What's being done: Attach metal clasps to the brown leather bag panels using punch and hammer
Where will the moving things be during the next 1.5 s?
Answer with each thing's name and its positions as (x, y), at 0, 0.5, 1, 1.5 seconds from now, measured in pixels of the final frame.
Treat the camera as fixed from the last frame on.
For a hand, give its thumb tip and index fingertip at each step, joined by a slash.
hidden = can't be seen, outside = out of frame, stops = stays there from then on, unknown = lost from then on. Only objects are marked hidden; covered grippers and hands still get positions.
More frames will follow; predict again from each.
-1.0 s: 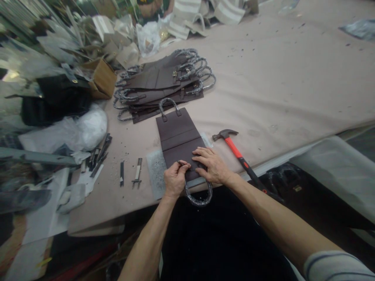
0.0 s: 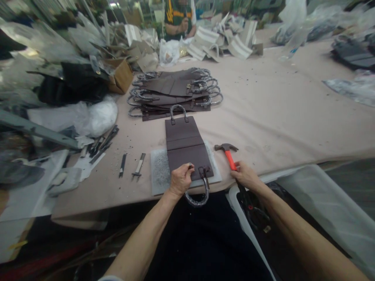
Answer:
claw hammer with red and black handle: (233, 165) (228, 163) (220, 170) (228, 156)
right hand: (231, 171)/(233, 169) (225, 170)/(230, 176) (223, 177)/(228, 183) (225, 159)/(226, 154)

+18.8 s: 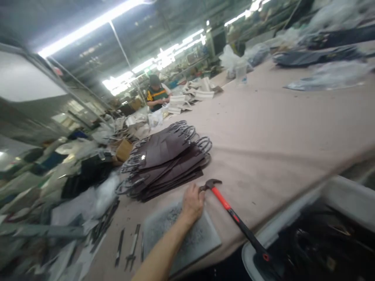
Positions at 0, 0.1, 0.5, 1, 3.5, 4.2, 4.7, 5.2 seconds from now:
brown leather bag panel with metal clasp: hidden hidden hidden (167, 153) hidden hidden (185, 199) (180, 198)
stack of brown leather bag panels: (167, 162) (167, 162) (167, 162) (167, 162) (159, 161) (166, 162) (159, 177) (154, 179)
left hand: (201, 192)/(201, 188) (201, 193)/(201, 189) (166, 187)/(164, 177) (132, 193)/(134, 179) unknown

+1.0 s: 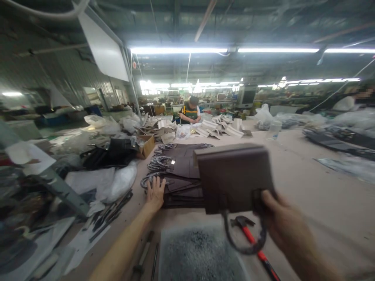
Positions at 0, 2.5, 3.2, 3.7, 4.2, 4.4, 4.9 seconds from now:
brown leather bag panel with metal clasp: (236, 176) hidden hidden (210, 226) (205, 222) (204, 233) (203, 236)
stack of brown leather bag panels: (183, 176) (192, 174) (193, 177) (192, 189) stops
right hand: (250, 199)/(245, 196) (209, 173)/(207, 173) (184, 161)/(189, 161) (188, 176)/(190, 175) (189, 170)/(190, 170) (203, 172)/(204, 170) (217, 226)/(219, 215)

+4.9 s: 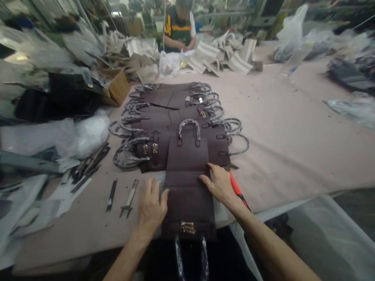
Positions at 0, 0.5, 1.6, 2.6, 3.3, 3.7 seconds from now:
two-pronged metal punch: (129, 198) (129, 198) (129, 198) (128, 196) (155, 226) (153, 226)
brown leather bag panel with metal clasp: (189, 183) (184, 165) (181, 173) stops
left hand: (165, 192)/(162, 182) (178, 207)/(176, 193) (176, 224)/(182, 211) (129, 204)/(124, 207) (165, 226)/(162, 223) (164, 226)/(162, 222)
right hand: (203, 176)/(206, 165) (197, 152)/(199, 144) (196, 210)/(194, 202) (202, 216)/(197, 205) stops

